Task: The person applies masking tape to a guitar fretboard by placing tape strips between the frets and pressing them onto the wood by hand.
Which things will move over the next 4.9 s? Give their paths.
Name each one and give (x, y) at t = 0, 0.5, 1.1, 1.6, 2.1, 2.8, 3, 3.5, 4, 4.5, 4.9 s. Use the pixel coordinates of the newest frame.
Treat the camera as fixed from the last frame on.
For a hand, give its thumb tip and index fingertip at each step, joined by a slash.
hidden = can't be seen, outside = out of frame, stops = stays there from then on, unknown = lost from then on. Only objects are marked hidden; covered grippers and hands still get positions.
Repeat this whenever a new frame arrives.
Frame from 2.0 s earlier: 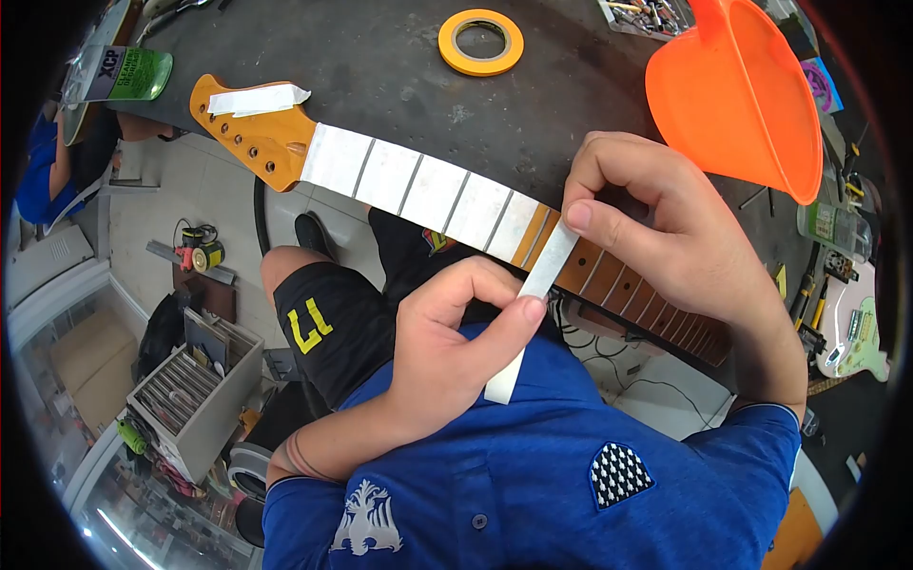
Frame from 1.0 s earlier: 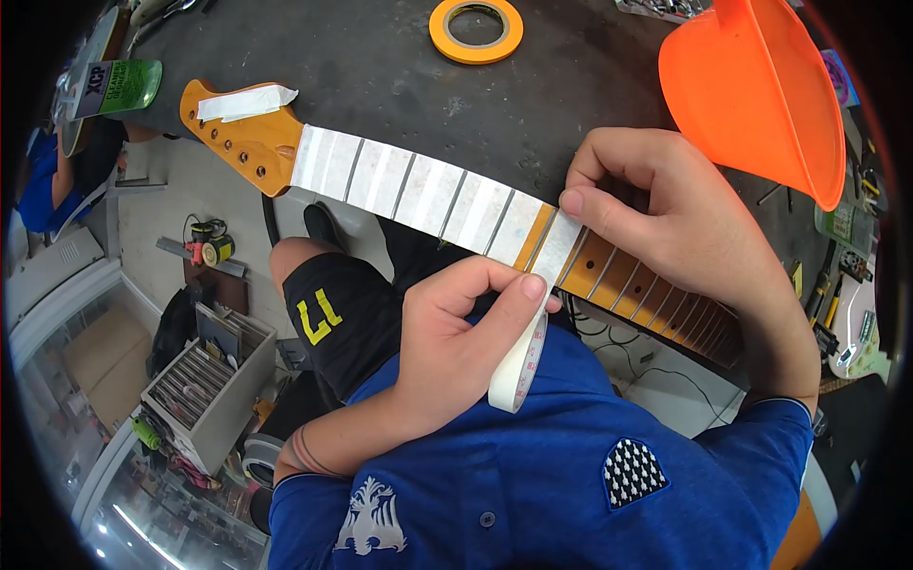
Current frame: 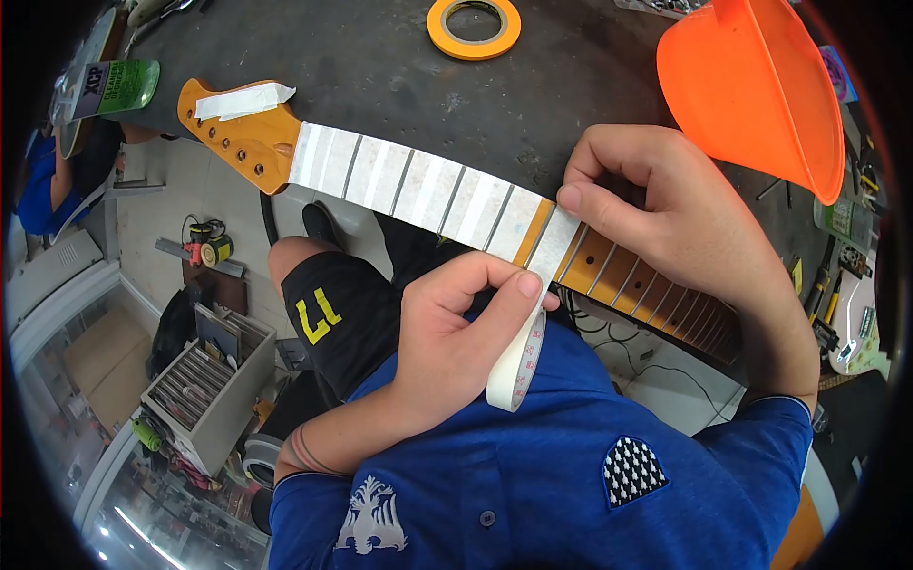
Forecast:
white masking tape roll: (515, 365) (513, 365) (514, 364) (514, 362) (515, 350) (513, 339) (514, 339) (510, 341) (523, 344) (483, 350) (410, 360)
wooden guitar neck: (475, 208) (475, 208) (475, 208) (475, 208) (475, 208) (475, 208) (475, 208) (475, 208) (471, 203) (475, 194) (452, 178)
left hand: (530, 281)/(540, 298) (528, 282)/(538, 297) (527, 279)/(537, 297) (526, 277)/(537, 295) (531, 272)/(532, 285) (535, 277)/(532, 275) (534, 282)/(532, 273) (530, 285)/(528, 273) (526, 279)/(515, 281) (489, 294)/(482, 292) (425, 341)/(419, 304)
right hand: (566, 197)/(591, 200) (566, 195)/(589, 199) (567, 195)/(587, 196) (566, 195)/(585, 195) (574, 205)/(594, 196) (555, 232)/(573, 220) (567, 241)/(570, 225) (584, 239)/(585, 204) (548, 278)/(563, 268) (537, 265)/(547, 248) (518, 252)/(509, 210)

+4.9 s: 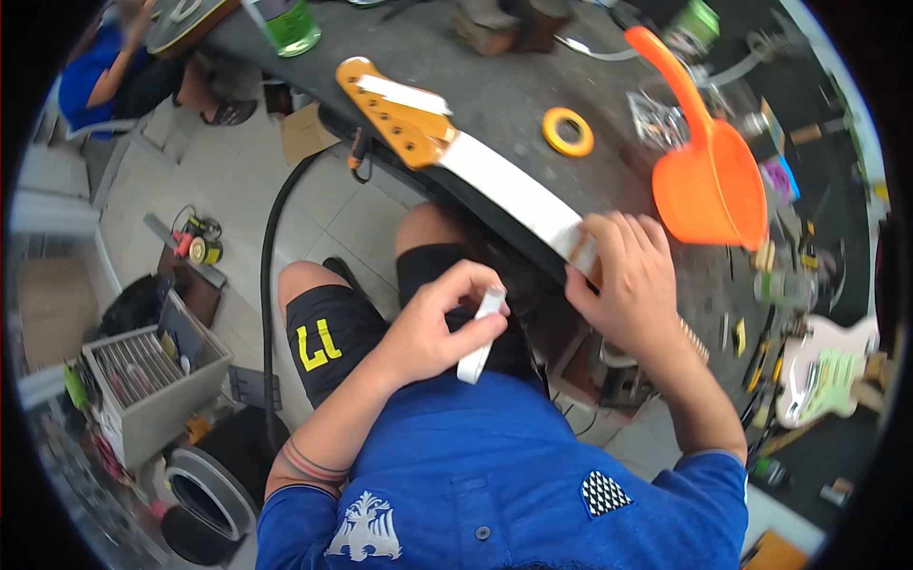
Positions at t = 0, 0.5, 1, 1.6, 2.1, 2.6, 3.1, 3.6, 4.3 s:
white masking tape roll: (479, 339) (506, 332) (565, 438) (568, 421) (602, 372) (587, 349) (585, 338) stops
left hand: (498, 322)/(499, 294) (532, 348)/(538, 294) (578, 444)/(593, 408) (582, 429)/(592, 388) (606, 386)/(637, 328) (600, 351)/(587, 316) (589, 300)/(589, 301) (586, 289)/(585, 302) (585, 289)/(585, 304)
right hand: (576, 265)/(587, 230) (578, 270)/(589, 207) (682, 260)/(673, 252) (680, 222)/(674, 221) (632, 361)/(629, 322) (636, 267)/(637, 276) (621, 236)/(626, 250) stops

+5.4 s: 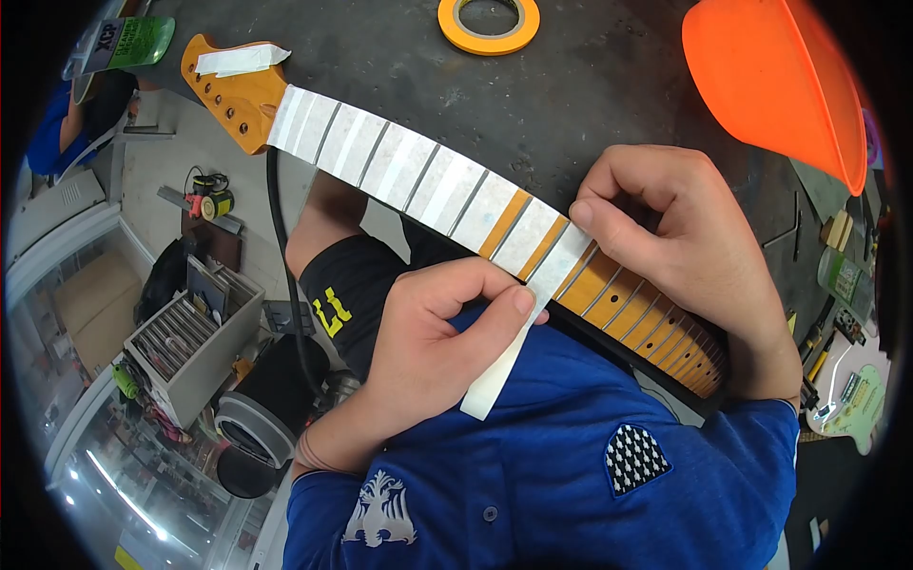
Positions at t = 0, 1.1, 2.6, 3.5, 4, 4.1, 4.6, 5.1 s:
white masking tape roll: (489, 380) (495, 359) (491, 356) (504, 349) (453, 362) (449, 378) (498, 419) (515, 395)
left hand: (523, 296)/(529, 311) (521, 285)/(524, 286) (520, 305)/(523, 300) (516, 286)/(507, 282) (475, 322)/(481, 309) (471, 353)/(478, 334) (529, 423)/(567, 375) (547, 327)/(555, 313)
right hand: (584, 211)/(601, 220) (568, 240)/(586, 240) (562, 307)/(567, 240) (538, 286)/(551, 233) (527, 291)/(551, 265) (519, 339)/(541, 301) (559, 394)/(576, 386) (612, 252)/(621, 245)

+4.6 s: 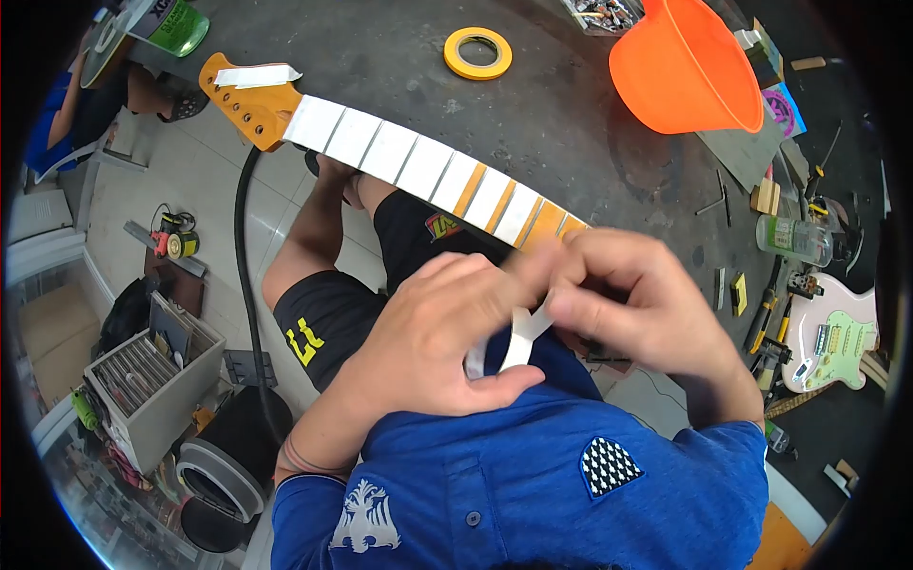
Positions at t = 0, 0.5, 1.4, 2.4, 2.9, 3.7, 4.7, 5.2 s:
white masking tape roll: (498, 352) (507, 336) (505, 331) (504, 332) (502, 331) (501, 332) (499, 334) (499, 326)
left hand: (525, 362)/(551, 292) (525, 275)/(528, 270) (520, 265)/(526, 273) (518, 266)/(523, 278) (517, 264)/(523, 277) (518, 264)/(525, 277) (515, 264)/(523, 277) (516, 259)/(517, 264)
right hand: (549, 309)/(560, 307) (566, 198)/(572, 199) (556, 192)/(562, 198) (554, 194)/(564, 199) (554, 194)/(566, 200) (552, 193)/(565, 200) (552, 196)/(567, 200) (562, 198)/(572, 193)

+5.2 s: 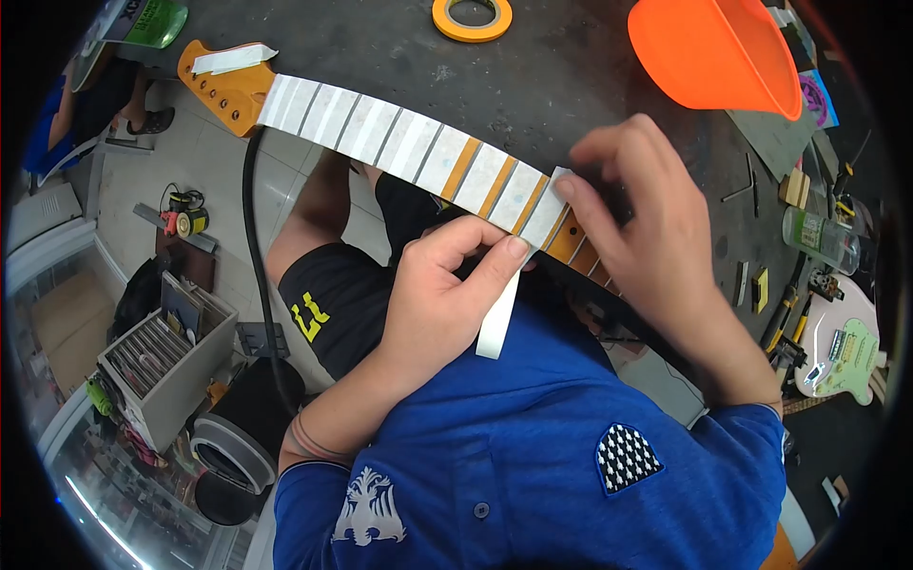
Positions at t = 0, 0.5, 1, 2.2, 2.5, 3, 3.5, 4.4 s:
white masking tape roll: (496, 321) (494, 316) (495, 318) (378, 304) (404, 284) (482, 301) (553, 329) (518, 333)
wooden guitar neck: (435, 158) (435, 158) (435, 158) (430, 147) (435, 126) (455, 126) stops
left hand: (519, 245)/(521, 250) (519, 242)/(522, 248) (524, 249)/(526, 245) (368, 228)/(374, 214) (432, 266)/(417, 207) (509, 321)/(531, 252) (562, 353)/(612, 261) (543, 279)/(548, 274)
right hand: (572, 179)/(585, 174) (558, 211)/(566, 197) (587, 218)/(576, 188) (526, 224)/(548, 202) (533, 215)/(561, 183) (563, 257)/(570, 163) (595, 302)/(609, 280) (601, 185)/(605, 192)

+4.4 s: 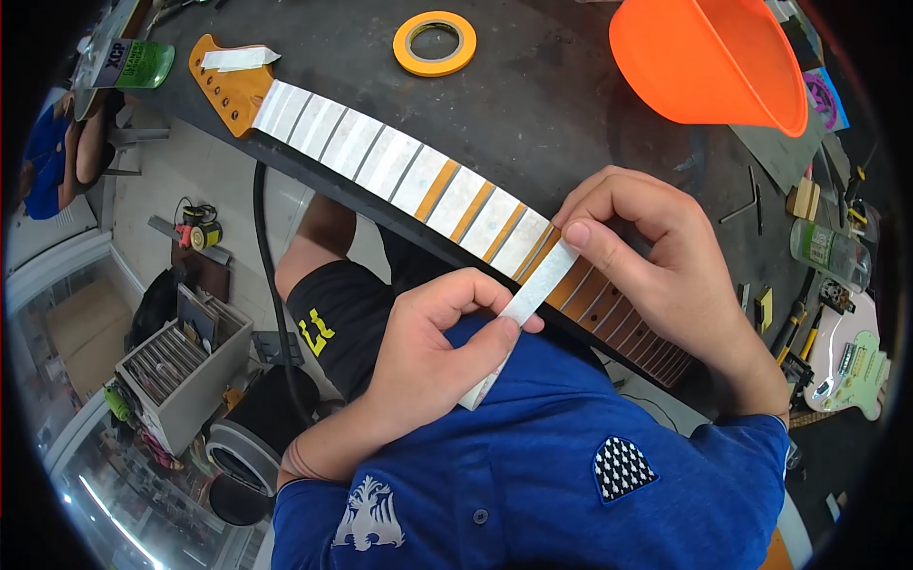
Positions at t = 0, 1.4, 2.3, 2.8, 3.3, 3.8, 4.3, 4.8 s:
white masking tape roll: (484, 375) (490, 366) (486, 366) (486, 366) (484, 364) (480, 361) (487, 357) (486, 355)
left hand: (513, 321)/(521, 314) (514, 297)/(523, 310) (514, 294)/(522, 308) (512, 293)/(520, 308) (514, 290)/(516, 296) (513, 287)/(511, 294) (510, 283)/(507, 293) (499, 277)/(497, 288)
right hand: (570, 228)/(577, 231) (569, 218)/(584, 231) (567, 218)/(582, 228) (566, 218)/(581, 228) (563, 223)/(578, 223) (562, 251)/(576, 249) (552, 244)/(562, 243) (764, 445)/(776, 359)

